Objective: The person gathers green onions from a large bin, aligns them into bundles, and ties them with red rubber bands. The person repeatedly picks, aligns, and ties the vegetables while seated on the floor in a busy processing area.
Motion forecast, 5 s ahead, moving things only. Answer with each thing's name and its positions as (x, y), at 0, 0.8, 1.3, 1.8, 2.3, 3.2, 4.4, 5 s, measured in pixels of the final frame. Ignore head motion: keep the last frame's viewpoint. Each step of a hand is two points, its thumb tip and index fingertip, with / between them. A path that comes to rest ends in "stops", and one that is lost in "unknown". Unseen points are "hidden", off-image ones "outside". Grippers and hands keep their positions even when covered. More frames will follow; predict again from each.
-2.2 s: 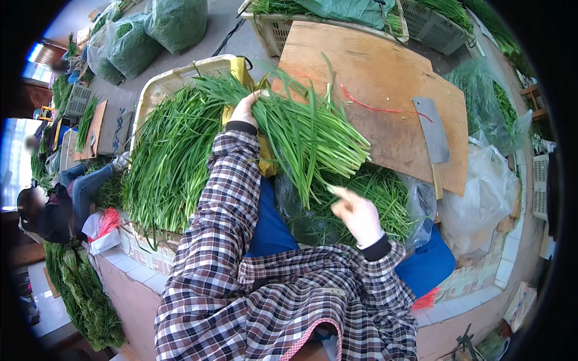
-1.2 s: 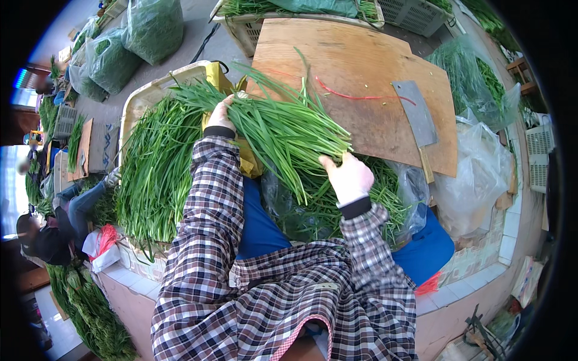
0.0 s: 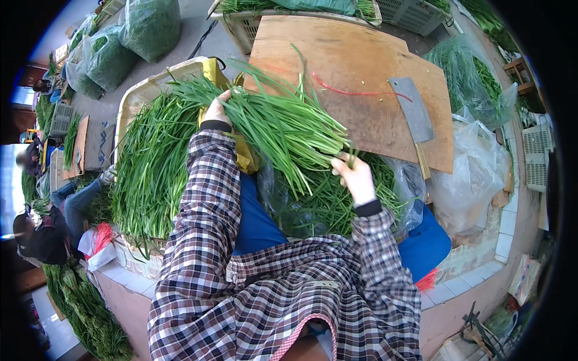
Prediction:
left hand: (227, 91)/(233, 89) (227, 91)/(234, 89) (227, 91)/(232, 89) (227, 91)/(234, 89) (227, 91)/(232, 90) (229, 91)/(235, 90) (228, 83)/(233, 86) (230, 79)/(239, 78)
right hand: (338, 163)/(335, 165) (329, 175)/(326, 173) (325, 179)/(320, 180) (314, 163)/(309, 161) (335, 186)/(334, 176) (319, 162)/(316, 162) (327, 151)/(337, 140) (326, 178)/(327, 175)

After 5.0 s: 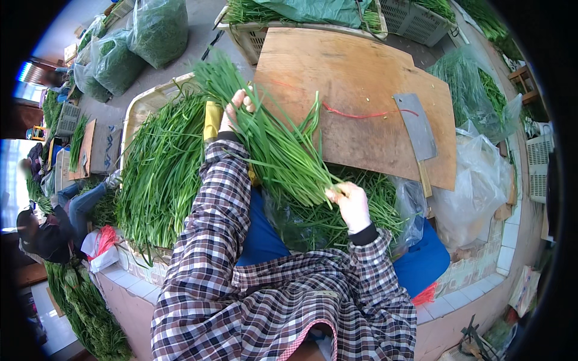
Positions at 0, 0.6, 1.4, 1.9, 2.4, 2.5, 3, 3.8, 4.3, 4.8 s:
bunch of green onions: (274, 144) (264, 148) (257, 152) (259, 152) (259, 152) (261, 151) (264, 148) (276, 144) stops
left hand: (240, 92)/(249, 91) (227, 95)/(233, 100) (227, 96)/(226, 108) (223, 99)/(229, 99) (226, 96)/(230, 101) (230, 95)/(232, 102) (233, 94)/(242, 94) (246, 90)/(248, 96) (243, 91)/(247, 93) (241, 90)/(250, 88)
right hand: (330, 193)/(332, 189) (321, 173)/(313, 169) (311, 171)/(315, 172) (342, 200)/(346, 190) (342, 191)/(343, 182) (320, 183)/(323, 179) (360, 223)/(367, 227) (347, 195)/(343, 200) (361, 208)/(364, 194) (323, 176)/(322, 159)

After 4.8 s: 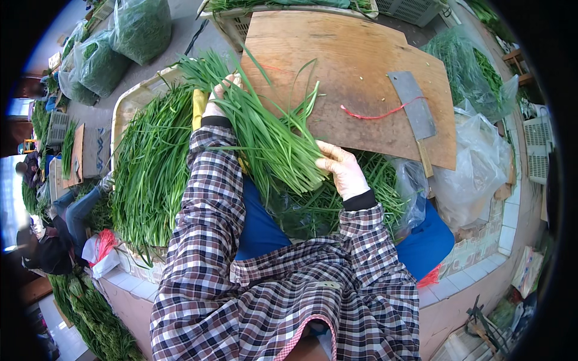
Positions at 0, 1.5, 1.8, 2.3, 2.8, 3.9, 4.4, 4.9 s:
bunch of green onions: (265, 129) (273, 124) (274, 124) (274, 125) (274, 126) (276, 124) (276, 123) (272, 122)
right hand: (317, 160)/(314, 143) (316, 160)/(317, 148) (351, 194)/(355, 191) (328, 185)/(333, 184) (340, 206)/(347, 208) (308, 203)/(305, 194) (308, 171)/(302, 171) (350, 193)/(355, 176)

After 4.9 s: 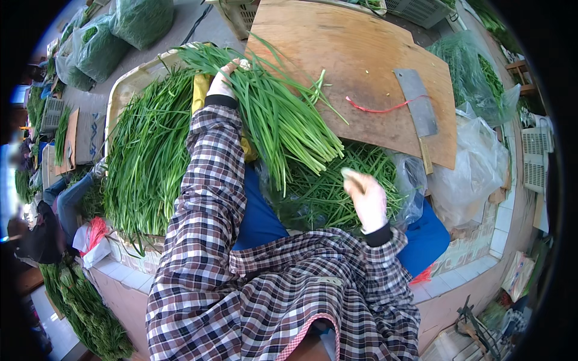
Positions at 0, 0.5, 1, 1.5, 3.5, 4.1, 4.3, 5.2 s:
bunch of green onions: (275, 110) (230, 129) (223, 127) (221, 136) (239, 125) (242, 122) (250, 124) (237, 132)
left hand: (232, 60)/(241, 60) (171, 71)/(174, 77) (165, 72)/(170, 69) (162, 75)/(166, 75) (186, 56)/(191, 52) (194, 54)/(203, 50) (204, 52)/(212, 55) (183, 60)/(190, 54)
right hand: (351, 186)/(356, 170) (284, 211)/(273, 200) (309, 169)/(308, 159) (317, 122)/(298, 75) (313, 188)/(292, 166) (298, 183)/(296, 171) (311, 192)/(312, 180) (293, 99)/(293, 101)

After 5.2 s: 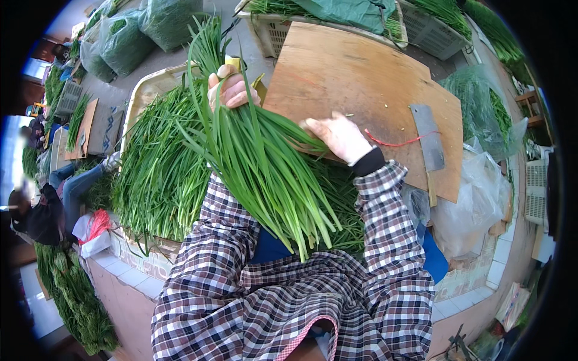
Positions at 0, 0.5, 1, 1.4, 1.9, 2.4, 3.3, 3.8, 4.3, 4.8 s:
bunch of green onions: (257, 153) (297, 134) (317, 127) (311, 121) (313, 123) (309, 124) (296, 126) (296, 116) stops
left hand: (213, 77)/(221, 73) (282, 72)/(288, 74) (293, 69)/(271, 66) (293, 162)/(304, 159) (324, 161)/(330, 156) (326, 162)/(330, 156) (321, 159)/(327, 156) (321, 154)/(329, 154) (316, 151)/(326, 152) (328, 167)/(331, 160)
right hand: (311, 127)/(309, 127) (347, 180)/(312, 161) (325, 175)/(308, 166) (319, 173)/(311, 162) (341, 191)/(340, 164) (359, 166)/(351, 166) (370, 189)/(352, 177) (345, 167)/(332, 160) (324, 182)/(330, 178) (332, 174)/(329, 173)

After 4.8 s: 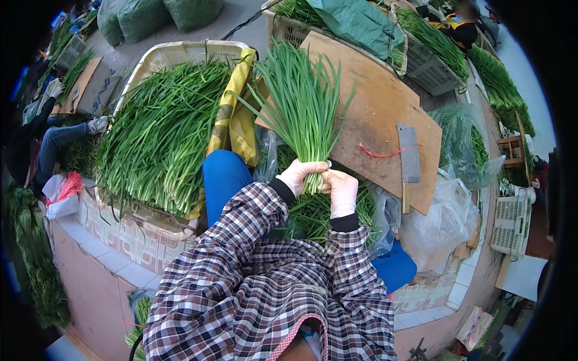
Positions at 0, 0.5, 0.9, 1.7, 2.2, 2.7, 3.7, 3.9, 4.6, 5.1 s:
bunch of green onions: (307, 116) (307, 118) (298, 115) (300, 115) (373, 35) (423, 35) (450, 39) (442, 47) (424, 49) (375, 110)
red tie string: (387, 156) (387, 156) (387, 156) (387, 156) (380, 158) (364, 139) (340, 127) (342, 128) (373, 142) (373, 142)
left hand: (323, 166)/(326, 160) (325, 168)/(327, 160) (324, 164)/(323, 158) (322, 163)/(320, 154) (375, 71)/(380, 72) (424, 64)/(422, 62) (465, 37)/(464, 39) (456, 42)/(454, 42) (428, 75)/(427, 78) (368, 155)/(363, 152)
right hand: (324, 174)/(321, 173) (325, 177)/(323, 176) (346, 200)/(343, 203) (340, 227)/(338, 217) (376, 166)/(382, 155) (326, 122)/(330, 113) (338, 131)/(343, 132) (337, 130)/(341, 130) (370, 179)/(375, 167) (379, 170)/(387, 157)

